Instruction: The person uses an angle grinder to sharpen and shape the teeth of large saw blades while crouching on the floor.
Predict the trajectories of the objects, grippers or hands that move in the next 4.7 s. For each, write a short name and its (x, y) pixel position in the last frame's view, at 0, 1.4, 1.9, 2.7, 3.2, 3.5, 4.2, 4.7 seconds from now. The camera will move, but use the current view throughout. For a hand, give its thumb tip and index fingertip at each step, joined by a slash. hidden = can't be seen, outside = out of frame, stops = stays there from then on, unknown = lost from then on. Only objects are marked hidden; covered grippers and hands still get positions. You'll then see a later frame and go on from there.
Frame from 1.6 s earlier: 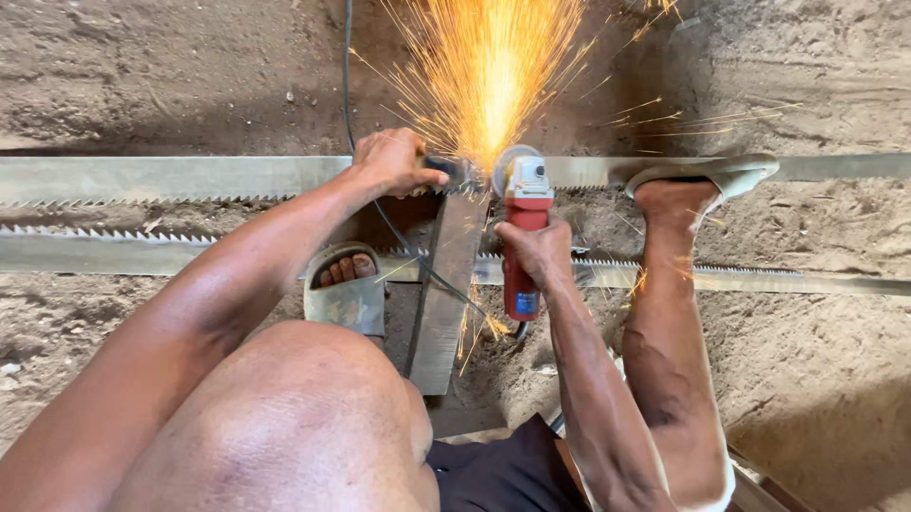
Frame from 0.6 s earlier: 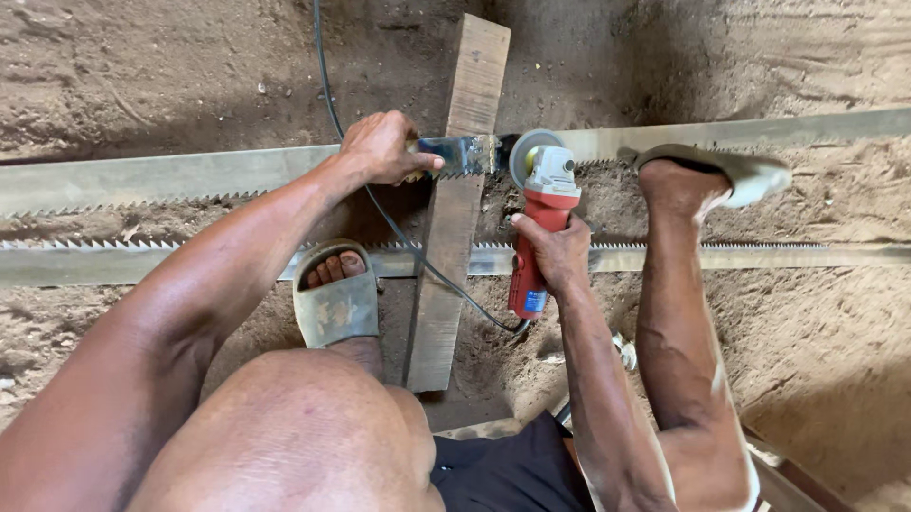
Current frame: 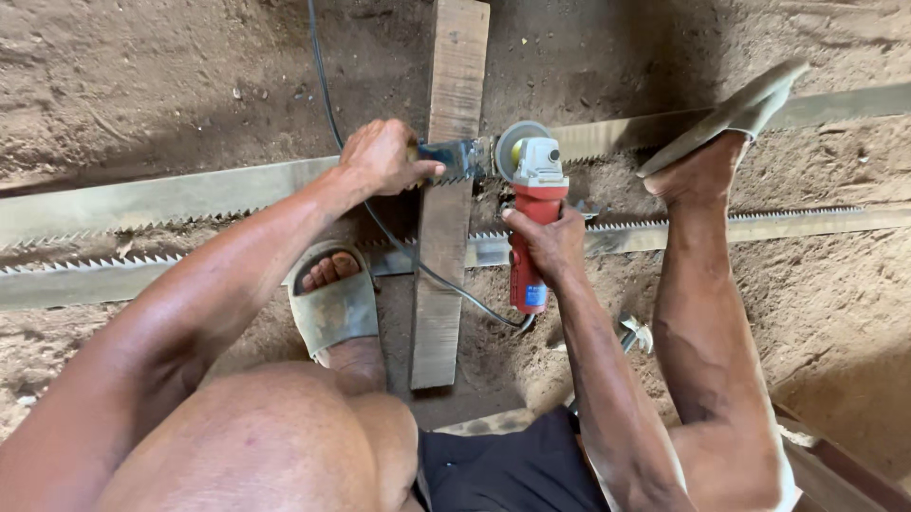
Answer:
red angle grinder: (535, 213) (522, 200) (510, 202) (515, 199) (520, 203) (518, 204) (521, 208) (513, 209)
left hand: (441, 174)/(413, 166) (442, 170)/(415, 154) (439, 170)/(412, 148) (438, 173)/(406, 149) (437, 170)/(403, 159) (436, 169)/(400, 149) stops
right hand: (509, 215)/(525, 211) (499, 202)/(515, 195) (490, 208)/(509, 192) (492, 205)/(510, 197) (496, 206)/(510, 203) (494, 209)/(506, 202) (499, 210)/(512, 206) (493, 212)/(505, 208)

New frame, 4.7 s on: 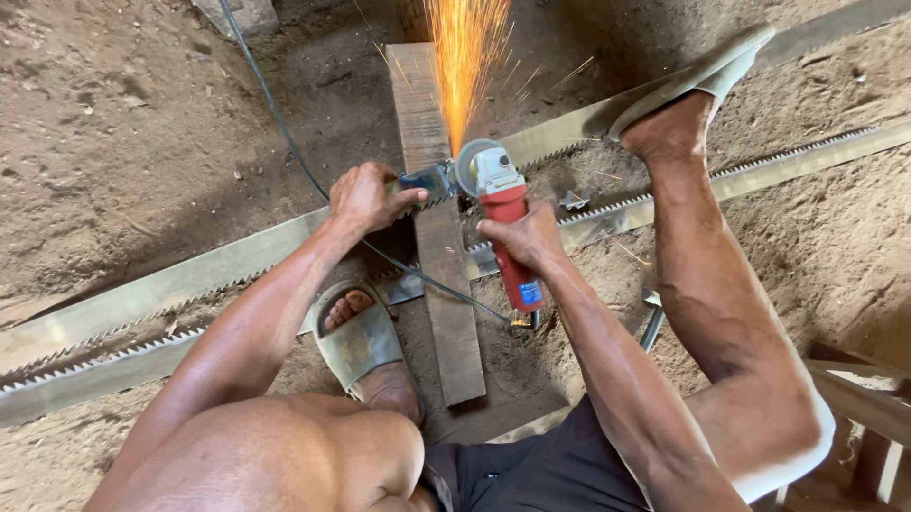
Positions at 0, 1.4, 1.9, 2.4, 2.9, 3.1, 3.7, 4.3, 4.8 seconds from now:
red angle grinder: (505, 219) (507, 220) (507, 222) (515, 219) (540, 273) stops
long saw blade with blue weld mark: (450, 178) (450, 177) (448, 175) (451, 171) (456, 163) (460, 163) (480, 171) stops
left hand: (427, 199)/(398, 185) (427, 196)/(396, 187) (424, 195)/(392, 191) (420, 194)/(390, 191) (409, 203)/(390, 195) (411, 204)/(399, 198) (429, 211)/(406, 204) (429, 210)/(407, 207) (429, 207)/(410, 200)
right hand: (486, 226)/(499, 219) (487, 225)/(503, 208) (488, 232)/(503, 220) (492, 225)/(504, 223) (517, 281)/(527, 266) (515, 288)/(521, 277) stops

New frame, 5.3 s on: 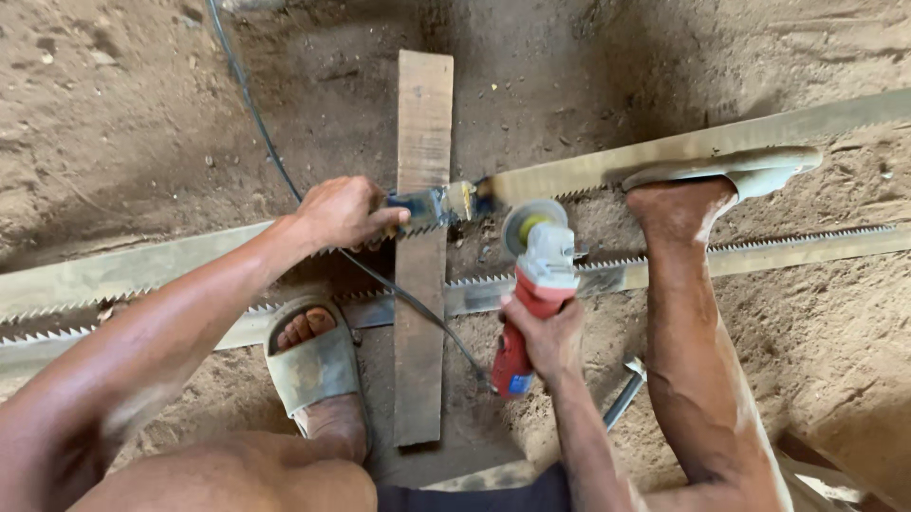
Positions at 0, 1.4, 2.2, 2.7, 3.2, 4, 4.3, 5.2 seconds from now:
red angle grinder: (537, 296) (505, 247) (502, 245) (508, 243) (513, 243) (503, 248) stops
left hand: (408, 219)/(384, 229) (416, 220)/(395, 209) (411, 211)/(389, 212) (410, 210)/(387, 209) (410, 210)/(388, 212) (407, 205)/(383, 200) (405, 204)/(381, 200) (403, 203)/(379, 206)
right hand: (506, 298)/(524, 285) (473, 242)/(492, 239) (478, 251)/(497, 237) (485, 250)/(507, 238) (486, 250)/(503, 247) (478, 251)/(495, 242) stops

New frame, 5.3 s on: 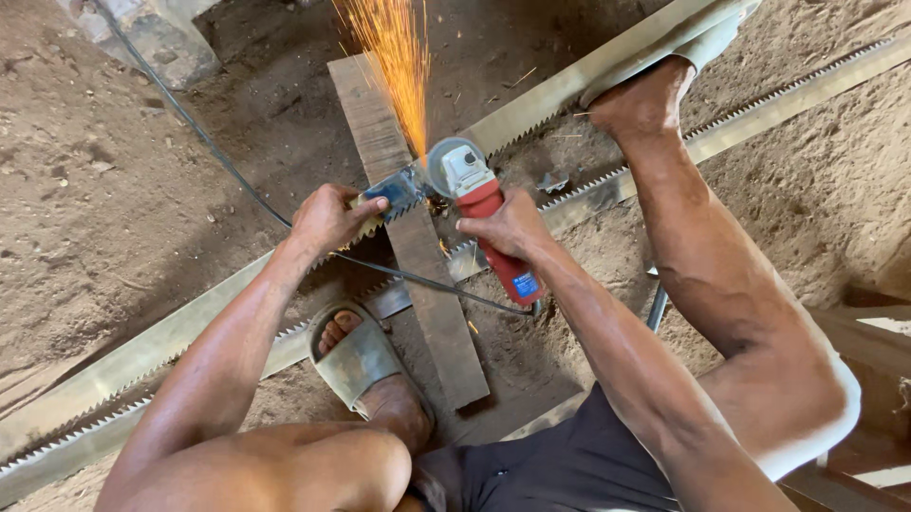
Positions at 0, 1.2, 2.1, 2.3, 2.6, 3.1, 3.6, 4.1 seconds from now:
red angle grinder: (485, 218) (484, 209) (469, 208) (472, 203) (471, 199) (465, 204) (471, 211) (471, 213)
right hand: (462, 224)/(478, 211) (464, 220)/(479, 211) (447, 221)/(464, 208) (447, 217)/(464, 204) (448, 213)/(465, 203) (443, 213)/(461, 205) (450, 218)/(466, 206) (451, 222)/(465, 213)

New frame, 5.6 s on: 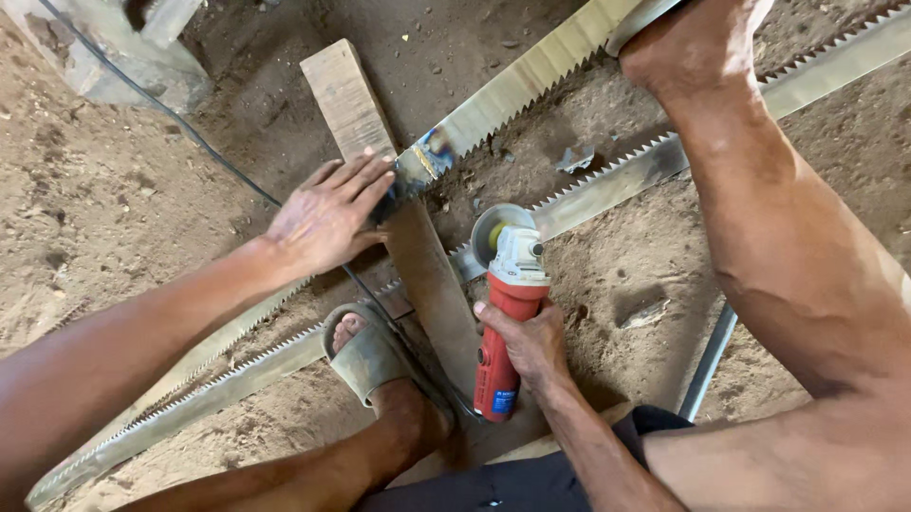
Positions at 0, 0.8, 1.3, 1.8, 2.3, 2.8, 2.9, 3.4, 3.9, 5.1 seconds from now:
red angle grinder: (510, 310) (505, 307) (497, 311) (500, 315) (499, 323) (496, 321) (496, 321) (504, 315) (552, 303) outside
long saw blade with blue weld mark: (419, 164) (417, 168) (402, 174) (404, 174) (401, 174) (360, 189) (358, 185) (370, 193) (381, 198) (365, 246)
left hand: (386, 245)/(389, 175) (281, 335)/(272, 315) (317, 317)/(310, 277) (344, 259)/(320, 218) (350, 226)/(317, 231) (299, 223)/(298, 253) (293, 221)/(297, 252) (304, 237)/(300, 260) (301, 268)/(279, 259) (292, 275)/(285, 247)
right hand: (481, 310)/(491, 306) (475, 309)/(489, 301) (466, 315)/(479, 308) (470, 321)/(487, 304) (469, 328)/(485, 312) (468, 332)/(481, 310) (468, 332)/(481, 312) (472, 326)/(489, 311) (514, 317)/(533, 286) (639, 38)/outside

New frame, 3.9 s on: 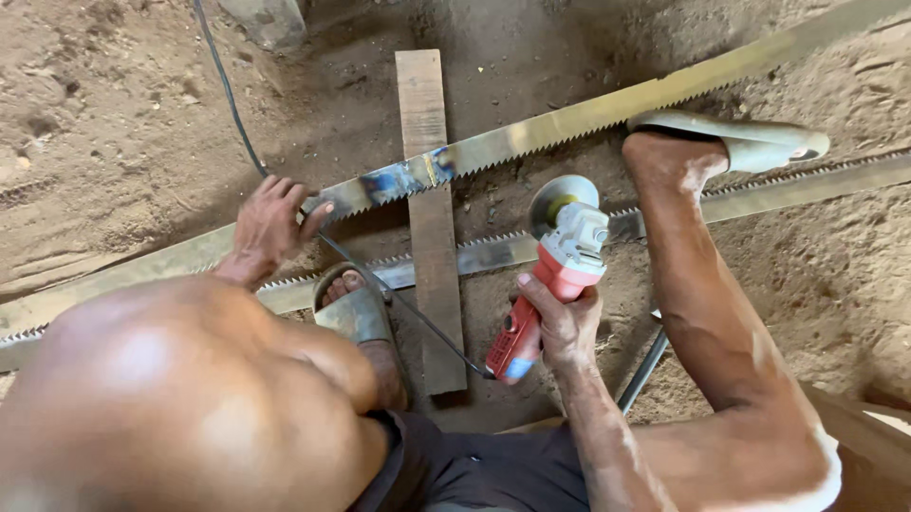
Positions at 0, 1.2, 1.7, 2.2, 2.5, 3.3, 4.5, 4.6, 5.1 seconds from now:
red angle grinder: (557, 277) (703, 53) (592, 132) (570, 148) (568, 140) (526, 140) (514, 137) (514, 132) (514, 141)
long saw blade with blue weld mark: (423, 171) (436, 183) (436, 183) (480, 199) (466, 184) (469, 164) (468, 165) (478, 166) (469, 166)
left hand: (331, 207)/(310, 194) (325, 208)/(323, 185) (296, 281)/(284, 271) (388, 257)/(379, 275) (388, 267)/(375, 275) (376, 213)/(363, 229) (379, 216)/(371, 226) stops
right hand: (526, 279)/(542, 264) (675, 96)/(699, 36) (591, 172)/(573, 126) (559, 182)/(555, 147) (561, 174)/(555, 143) (529, 175)/(514, 140) (529, 164)/(514, 130) stops

